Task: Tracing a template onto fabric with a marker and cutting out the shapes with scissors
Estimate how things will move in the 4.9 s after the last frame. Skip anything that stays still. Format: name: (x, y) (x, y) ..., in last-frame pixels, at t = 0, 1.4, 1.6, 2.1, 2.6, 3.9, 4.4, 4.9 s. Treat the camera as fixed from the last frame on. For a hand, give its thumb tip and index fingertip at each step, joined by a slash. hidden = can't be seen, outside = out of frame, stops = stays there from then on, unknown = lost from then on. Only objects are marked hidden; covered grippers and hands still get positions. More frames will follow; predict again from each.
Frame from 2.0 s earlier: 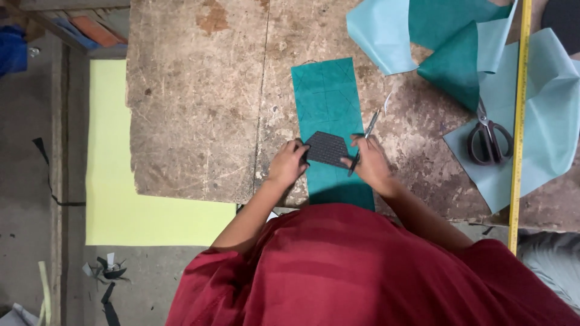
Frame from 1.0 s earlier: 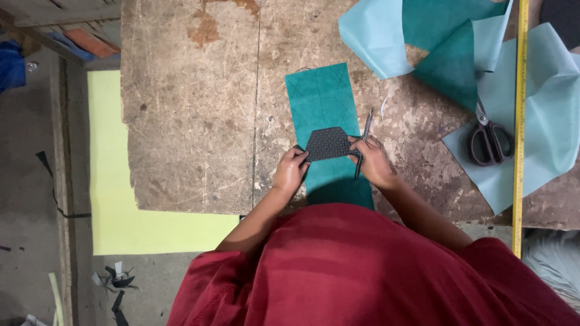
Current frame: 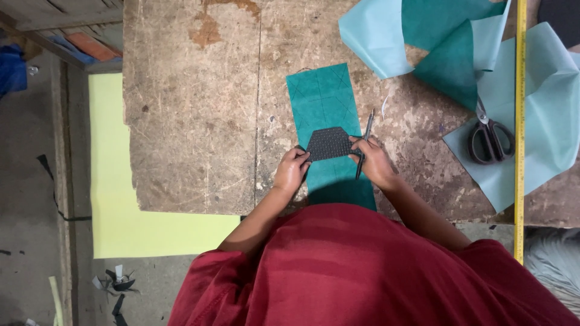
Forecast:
black trapezoid template: (329, 144) (333, 144) (331, 145) (323, 145) (326, 142) (343, 138) (317, 137) (318, 132)
black marker pen: (365, 144) (367, 128) (365, 132) (339, 130) (330, 115) (373, 153) (341, 133) (344, 129)
long teal fabric strip: (328, 129) (328, 129) (328, 129) (328, 129) (328, 129) (317, 109) stops
left hand: (311, 164)/(311, 154) (328, 164)/(336, 152) (328, 165)/(336, 154) (326, 169)/(336, 151) (330, 160)/(335, 150) (292, 93)/(289, 92) (304, 161)/(308, 148) (307, 152)/(309, 141)
right hand: (350, 155)/(353, 148) (351, 125)/(349, 124) (350, 130)/(349, 131) (319, 139)/(320, 140) (319, 111)/(315, 107) (356, 160)/(367, 152) (329, 154)/(336, 135) (330, 149)/(336, 132)

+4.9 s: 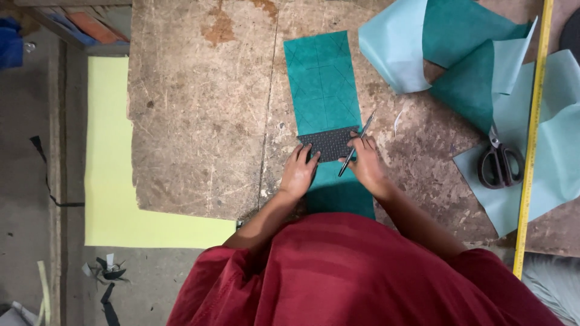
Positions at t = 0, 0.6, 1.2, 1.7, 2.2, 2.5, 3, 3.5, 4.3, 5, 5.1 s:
black marker pen: (357, 144) (358, 143) (358, 143) (348, 164) (318, 155) (338, 174) (382, 156) (373, 151) (359, 157) (364, 146) (363, 142)
left hand: (317, 163)/(319, 153) (313, 159)/(319, 150) (318, 155)/(321, 150) (333, 133)/(322, 139) (330, 136)/(323, 138) (310, 142)/(327, 137) (322, 142)/(322, 138) (312, 139)/(326, 134) (311, 144)/(324, 132) (306, 166)/(306, 156) (305, 165)/(306, 156)
right hand: (340, 162)/(349, 147) (341, 160)/(351, 145) (341, 159)/(351, 144) (333, 163)/(328, 157) (308, 151)/(303, 148) (328, 172)/(325, 171) (373, 158)/(370, 156) (362, 159)/(363, 157) (335, 181)/(348, 164) (346, 157)/(352, 150) (346, 154)/(352, 146)

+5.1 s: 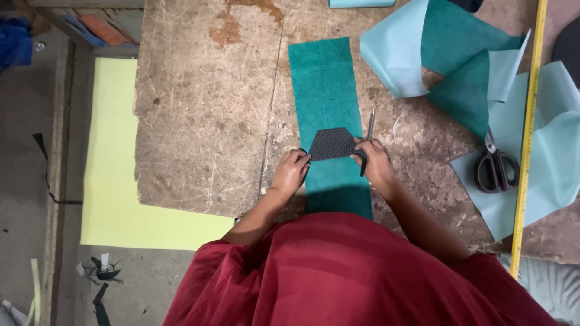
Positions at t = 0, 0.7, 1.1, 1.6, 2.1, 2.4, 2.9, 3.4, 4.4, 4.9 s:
black trapezoid template: (332, 144) (332, 145) (332, 145) (331, 145) (332, 144) (331, 144) (334, 146) (334, 145) (329, 145) (327, 160)
black marker pen: (367, 143) (367, 145) (367, 145) (366, 144) (366, 145) (367, 145) (378, 135) (384, 152) (334, 117) (359, 172)
left hand: (309, 165)/(310, 156) (308, 163)/(312, 157) (308, 163)/(312, 157) (308, 163)/(311, 157) (313, 165)/(314, 157) (341, 166)/(345, 151) (341, 169)/(343, 153) (337, 168)/(344, 152) (336, 168)/(344, 150) (332, 180)/(326, 162)
right hand: (350, 155)/(356, 147) (350, 157)/(357, 151) (349, 156)/(356, 151) (349, 157)/(356, 151) (349, 155)/(356, 151) (349, 158)/(357, 152) (366, 124)/(360, 130) (375, 151)/(380, 154) (323, 118)/(321, 116) (345, 175)/(352, 165)

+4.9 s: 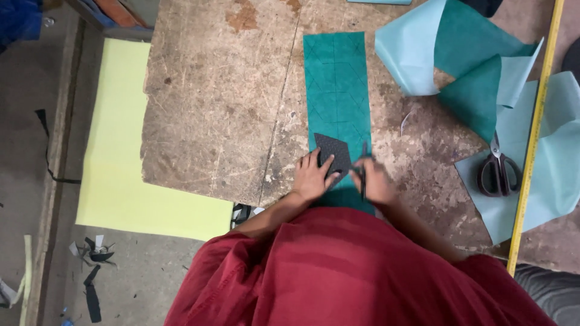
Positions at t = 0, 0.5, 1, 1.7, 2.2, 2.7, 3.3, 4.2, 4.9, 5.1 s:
black trapezoid template: (333, 155) (350, 174) (341, 169) (342, 168) stops
black marker pen: (363, 169) (377, 169) (371, 166) (371, 165) (370, 164) (393, 177) (341, 187) (352, 197) (391, 168) (382, 187)
left hand: (336, 175)/(332, 157) (334, 182)/(343, 178) (323, 175)/(321, 159) (322, 173)/(320, 157) (322, 170)/(319, 158) (325, 170)/(338, 162) (322, 168)/(339, 158) stops
right hand: (350, 171)/(357, 162) (362, 192)/(366, 170) (353, 187)/(360, 168) (351, 185)/(360, 167) (350, 185)/(360, 166) (379, 169)/(375, 157) (334, 183)/(322, 180) (344, 194)/(335, 191) (383, 168)/(379, 165) (368, 186)/(367, 183)

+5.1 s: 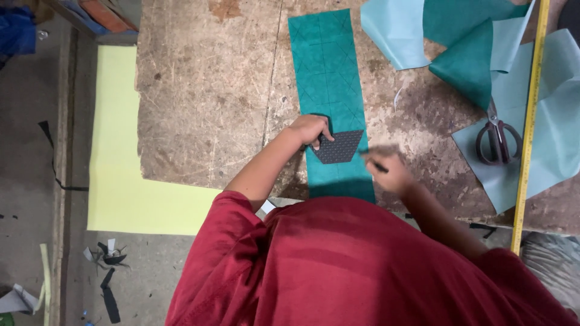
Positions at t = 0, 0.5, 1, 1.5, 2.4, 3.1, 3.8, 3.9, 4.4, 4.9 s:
black trapezoid template: (337, 147) (333, 152) (359, 151) (341, 127) (329, 121) stops
black marker pen: (375, 164) (357, 138) (380, 152) (374, 122) (364, 112) (363, 116) (363, 118) (363, 117) (364, 117) (374, 112)
long teal fabric strip: (331, 103) (328, 106) (325, 89) stops
left hand: (316, 150)/(332, 140) (342, 117)/(339, 102) (332, 73)/(328, 62) (322, 160)/(321, 143) (307, 136)/(308, 128) (307, 135)/(308, 128) (306, 134)/(308, 127) (307, 133)/(308, 128) (318, 130)/(317, 129) (329, 133)/(331, 125)
right hand: (361, 164)/(361, 161) (340, 170)/(348, 146) (362, 157)/(381, 155) (355, 144)/(364, 130) (349, 127)/(355, 120) (349, 129)/(355, 122) (348, 129)/(354, 123) (348, 128)/(355, 123) (348, 128)/(355, 123) (365, 102)/(362, 92)

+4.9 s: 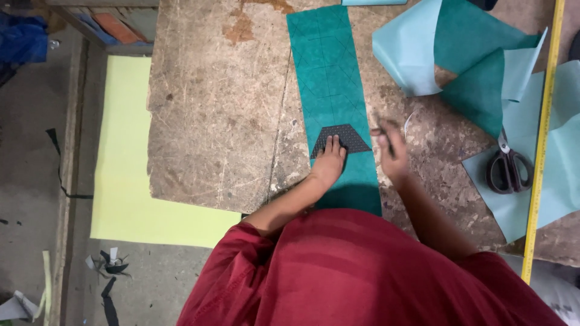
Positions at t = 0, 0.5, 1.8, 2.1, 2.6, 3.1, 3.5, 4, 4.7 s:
black trapezoid template: (340, 140) (339, 140) (330, 141) (347, 149) (429, 162) stops
black marker pen: (387, 142) (377, 130) (347, 118) (367, 141) (531, 144) (537, 95) outside outside outside
folded light blue and teal fabric strip: (373, 3) (373, 3) (373, 3) (373, 3) (373, 3) (373, 3) (373, 3) (373, 3) outside
left hand: (339, 157)/(341, 148) (349, 160)/(350, 143) (350, 175)/(353, 161) (344, 205)/(347, 193) (391, 214)/(389, 199) (407, 224)/(398, 203) (386, 215)/(371, 210) (341, 214)/(339, 228) (334, 195)/(317, 196)
right hand: (379, 132)/(375, 122) (363, 122)/(361, 130) (342, 146)/(340, 123) (351, 169)/(360, 143) (492, 153)/(515, 146) (517, 111)/(527, 103) outside outside (388, 3)/outside

